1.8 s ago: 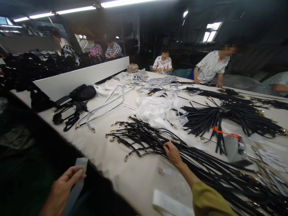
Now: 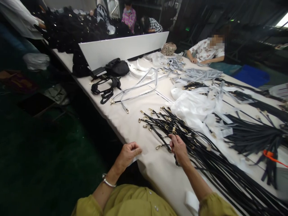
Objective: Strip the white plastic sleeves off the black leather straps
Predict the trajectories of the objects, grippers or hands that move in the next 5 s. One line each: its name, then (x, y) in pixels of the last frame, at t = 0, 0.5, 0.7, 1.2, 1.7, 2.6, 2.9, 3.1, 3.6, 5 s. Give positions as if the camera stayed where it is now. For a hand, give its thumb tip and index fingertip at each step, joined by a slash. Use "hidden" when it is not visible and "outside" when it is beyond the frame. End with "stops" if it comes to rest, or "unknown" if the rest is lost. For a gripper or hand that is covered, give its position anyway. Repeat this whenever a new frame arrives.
translucent white plastic sleeve: (135, 158) (153, 157) (153, 156) (153, 156) (154, 155) (172, 171) (171, 171) (168, 166) (169, 167) (173, 175)
black leather strap with gold clasps: (175, 150) (173, 155) (183, 157) (173, 161) (167, 161) (176, 173) (180, 188) (184, 183) (175, 171) (183, 178)
left hand: (143, 149)/(138, 152) (160, 154)/(154, 156) (156, 150)/(152, 155) (156, 148)/(154, 157) (161, 156)/(159, 156) (178, 172)/(176, 166) (182, 169)/(181, 163) (172, 154)/(175, 154) (166, 167)/(165, 168) (173, 182)/(175, 181)
right hand: (172, 135)/(168, 137) (166, 153)/(169, 160) (185, 155)/(176, 159) (174, 159)/(168, 167) (174, 162)/(174, 174) (179, 176)/(177, 178) (174, 177)/(176, 188) (179, 174)/(172, 172) (178, 176)/(173, 174) (181, 181)/(184, 180)

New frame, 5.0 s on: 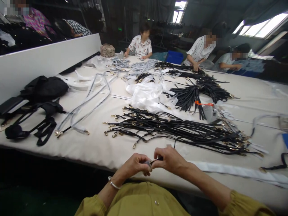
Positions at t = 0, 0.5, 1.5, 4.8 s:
left hand: (150, 170)/(152, 168) (152, 168)/(154, 165) (169, 168)/(165, 178) unknown
right hand: (154, 165)/(157, 161) (160, 155)/(163, 159) (182, 172)/(184, 169) (178, 141)/(173, 133)

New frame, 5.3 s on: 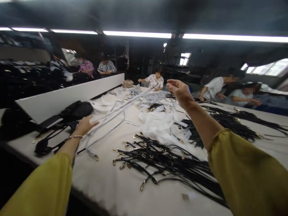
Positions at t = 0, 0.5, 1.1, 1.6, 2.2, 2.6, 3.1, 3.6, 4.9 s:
translucent white plastic sleeve: (124, 108) (105, 124) stops
black leather strap with gold clasps: (124, 108) (105, 124) stops
black leather strap with gold clasps: hidden (126, 156) (170, 186) (187, 206) (198, 185) (192, 187) (192, 187) outside (161, 202)
translucent white plastic sleeve: hidden hidden hidden hidden hidden (199, 151) (177, 171) outside outside
left hand: (97, 123)/(93, 120) (126, 156)/(126, 149) (168, 187)/(169, 184) (184, 209)/(183, 209) (193, 178)/(193, 176) (201, 156)/(204, 156) unknown
right hand: (167, 89)/(165, 88) (222, 213)/(218, 213) (170, 195)/(167, 181) (193, 211)/(184, 200) (197, 181)/(196, 190) (193, 184)/(193, 191) (196, 182)/(197, 191) (201, 188)/(191, 179) outside

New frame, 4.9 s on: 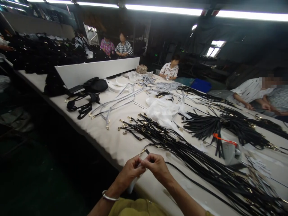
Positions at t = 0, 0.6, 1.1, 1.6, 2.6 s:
black leather strap with gold clasps: (148, 153) (155, 157) (155, 162) (146, 166) (157, 173)
translucent white plastic sleeve: (136, 174) (142, 163) (133, 169) (139, 170) (154, 174)
left hand: (147, 167)/(142, 168) (141, 162)/(138, 171) (133, 155)/(136, 160) unknown
right hand: (142, 162)/(146, 167) (151, 159)/(149, 162) (163, 168)/(154, 164) (150, 169)/(144, 168) (160, 175)/(157, 180)

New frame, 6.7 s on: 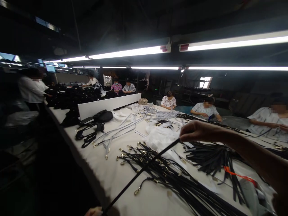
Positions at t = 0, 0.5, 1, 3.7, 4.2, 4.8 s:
black leather strap with gold clasps: (144, 169) (120, 170) (141, 160) hidden (116, 140) (116, 140)
translucent white plastic sleeve: hidden outside outside hidden (116, 140) (116, 140)
translucent white plastic sleeve: hidden hidden hidden hidden (163, 149) (156, 156)
right hand: (181, 140)/(184, 142) (114, 142)/(114, 139) (153, 120)/(150, 117) (165, 156)/(162, 151) (164, 151)/(164, 153) (167, 165)/(165, 165)

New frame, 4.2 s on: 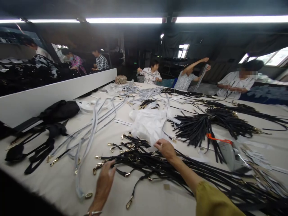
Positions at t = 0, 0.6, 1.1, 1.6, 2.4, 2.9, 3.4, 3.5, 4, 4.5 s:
translucent white plastic sleeve: (154, 142) (147, 153) (145, 154) (132, 151) (93, 210) outside outside outside outside outside
bunch of white plastic sleeves: (149, 123) (150, 127) (153, 124) (155, 131) (143, 140) stops
left hand: (114, 167)/(115, 162) (154, 162)/(150, 160) (146, 168)/(146, 167) (122, 157)/(121, 155) outside unknown
right hand: (155, 143)/(156, 145) (161, 160)/(158, 160) (178, 192)/(170, 179) (177, 187)/(174, 184) (179, 200)/(177, 196) (157, 182)/(155, 177) outside/(172, 215) outside (156, 215)/(150, 200) outside

